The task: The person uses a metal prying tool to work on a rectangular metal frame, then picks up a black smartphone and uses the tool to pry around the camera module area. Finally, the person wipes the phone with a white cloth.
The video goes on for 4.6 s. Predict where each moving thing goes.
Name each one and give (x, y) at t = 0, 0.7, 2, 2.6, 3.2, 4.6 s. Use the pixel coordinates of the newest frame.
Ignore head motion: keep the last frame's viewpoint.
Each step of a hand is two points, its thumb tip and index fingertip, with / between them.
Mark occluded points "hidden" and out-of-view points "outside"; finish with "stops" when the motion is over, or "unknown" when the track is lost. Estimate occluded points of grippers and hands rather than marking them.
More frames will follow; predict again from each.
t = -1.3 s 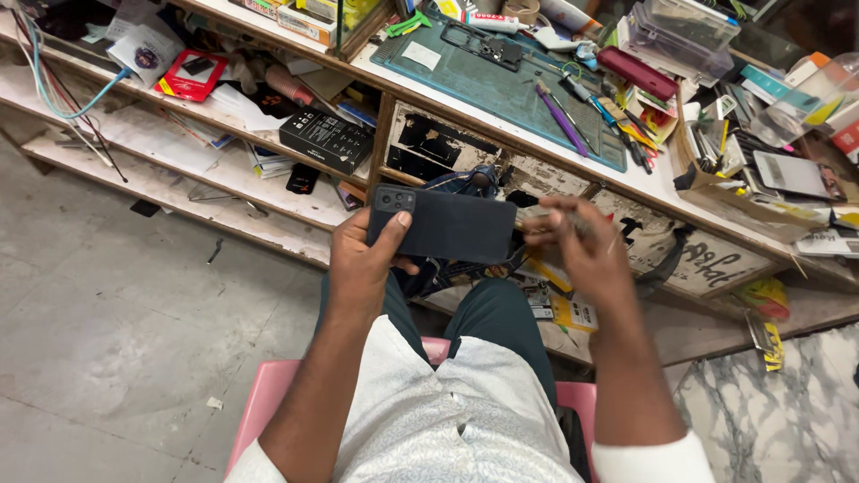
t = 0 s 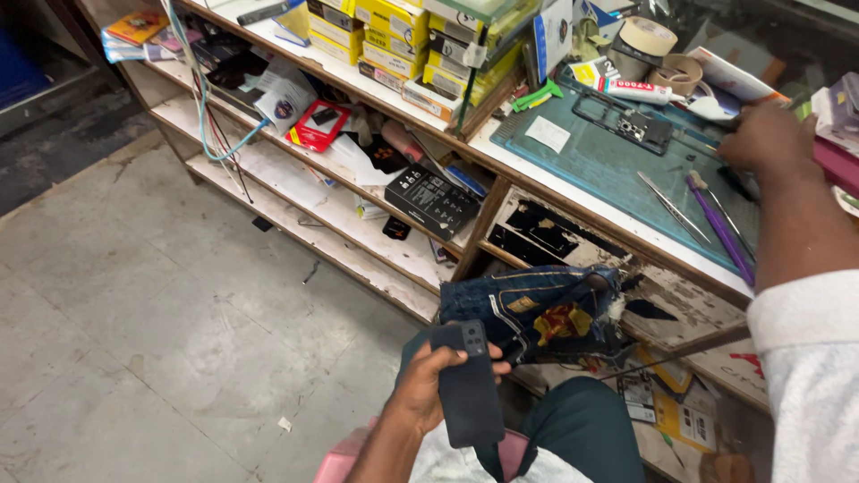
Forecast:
black smartphone: (468, 384) (499, 412) (524, 461) (520, 460) (521, 451) (533, 461)
white cloth: hidden (578, 336) (617, 422) (598, 407) (593, 427) (617, 452)
left hand: (460, 354)/(481, 337) (516, 388)/(542, 345) (557, 465)/(588, 408) (558, 463)/(588, 407) (560, 450)/(585, 411) outside/(599, 431)
right hand: (732, 139)/(743, 118) (596, 326)/(606, 310) (622, 405)/(624, 388) (642, 407)/(639, 382) (624, 428)/(618, 399) (613, 432)/(620, 403)

